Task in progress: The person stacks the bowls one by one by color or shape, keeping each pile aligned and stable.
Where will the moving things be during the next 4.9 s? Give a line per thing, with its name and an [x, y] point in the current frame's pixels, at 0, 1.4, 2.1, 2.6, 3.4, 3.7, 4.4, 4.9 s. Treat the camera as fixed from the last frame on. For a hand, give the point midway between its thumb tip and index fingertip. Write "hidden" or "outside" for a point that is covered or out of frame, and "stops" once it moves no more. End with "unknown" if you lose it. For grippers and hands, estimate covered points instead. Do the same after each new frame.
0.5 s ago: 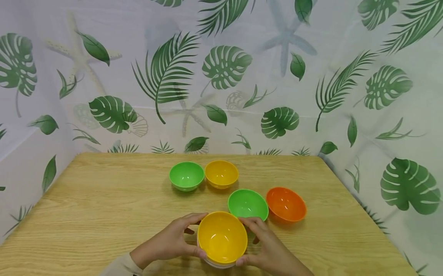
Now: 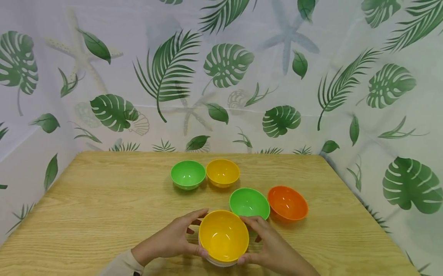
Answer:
left hand: [219, 221] [206, 177] [206, 165] [207, 168] [208, 171] [207, 172] stops
right hand: [242, 228] [254, 205] [266, 171] [261, 160] [244, 167] [243, 166] [241, 171] [242, 170]

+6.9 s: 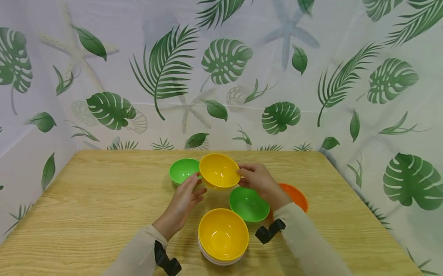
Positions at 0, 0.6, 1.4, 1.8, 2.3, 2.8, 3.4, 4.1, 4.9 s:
yellow plastic bowl: [220, 171] [211, 177] [209, 179] [215, 179] [220, 181] [225, 187] [227, 205] [227, 218] [225, 227]
left hand: [207, 171] [205, 169] [203, 169] [206, 169] [211, 176] [215, 179] [217, 191] [221, 206] [220, 214]
right hand: [241, 166] [234, 170] [233, 176] [234, 179] [239, 181] [242, 184] [246, 198] [244, 209] [241, 220]

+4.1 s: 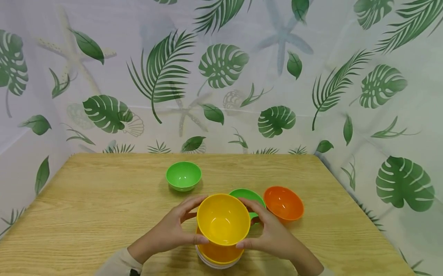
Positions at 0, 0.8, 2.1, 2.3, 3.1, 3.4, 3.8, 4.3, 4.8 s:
yellow plastic bowl: [224, 220] [222, 229] [221, 234] stops
left hand: [217, 208] [217, 216] [218, 223] [218, 223] [216, 209] [200, 178] [181, 160] [176, 167] [180, 172]
right hand: [241, 211] [238, 222] [240, 226] [240, 226] [248, 206] [256, 195] [256, 190] stops

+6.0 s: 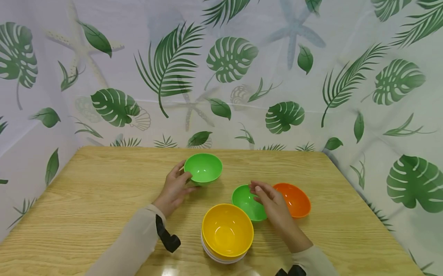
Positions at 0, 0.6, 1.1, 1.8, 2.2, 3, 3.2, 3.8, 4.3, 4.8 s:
green plastic bowl: [203, 169] [219, 172] [222, 174] [228, 174] [237, 175] [238, 183] [238, 188] [235, 205] [229, 216] [229, 226]
left hand: [200, 165] [213, 165] [216, 165] [220, 164] [226, 167] [227, 176] [226, 177] [227, 193] [224, 203] [223, 213]
right hand: [257, 180] [251, 179] [249, 179] [248, 180] [255, 178] [255, 183] [257, 186] [253, 201] [247, 212] [246, 220]

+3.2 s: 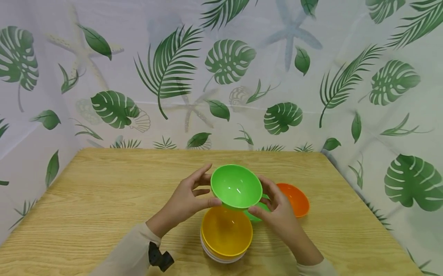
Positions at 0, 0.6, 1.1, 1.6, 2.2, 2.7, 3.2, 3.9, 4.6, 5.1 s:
green plastic bowl: [236, 187] [234, 205] [227, 215] [227, 225] stops
left hand: [224, 177] [225, 193] [223, 203] [222, 213] [222, 215] [223, 215] [221, 212] [220, 172] [230, 165] [230, 168]
right hand: [256, 185] [251, 201] [246, 211] [245, 219] [246, 221] [246, 222] [255, 209] [277, 210] [270, 202] [270, 203]

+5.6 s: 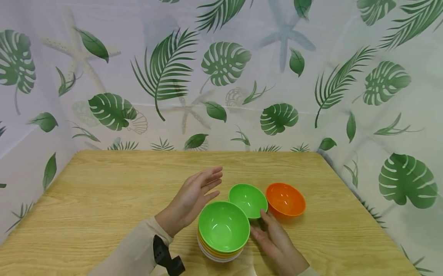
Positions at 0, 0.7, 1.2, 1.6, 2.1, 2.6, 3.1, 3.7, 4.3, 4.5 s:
green plastic bowl: [248, 201] [254, 185] [248, 179] [245, 181] [242, 183] [239, 181] [237, 180] [239, 185] [233, 199] [232, 202]
left hand: [224, 167] [223, 165] [223, 166] [226, 166] [230, 169] [227, 169] [222, 166] [226, 176] [223, 187] [224, 191]
right hand: [266, 202] [268, 187] [264, 178] [262, 179] [261, 180] [263, 182] [257, 185] [260, 188] [255, 194] [253, 198]

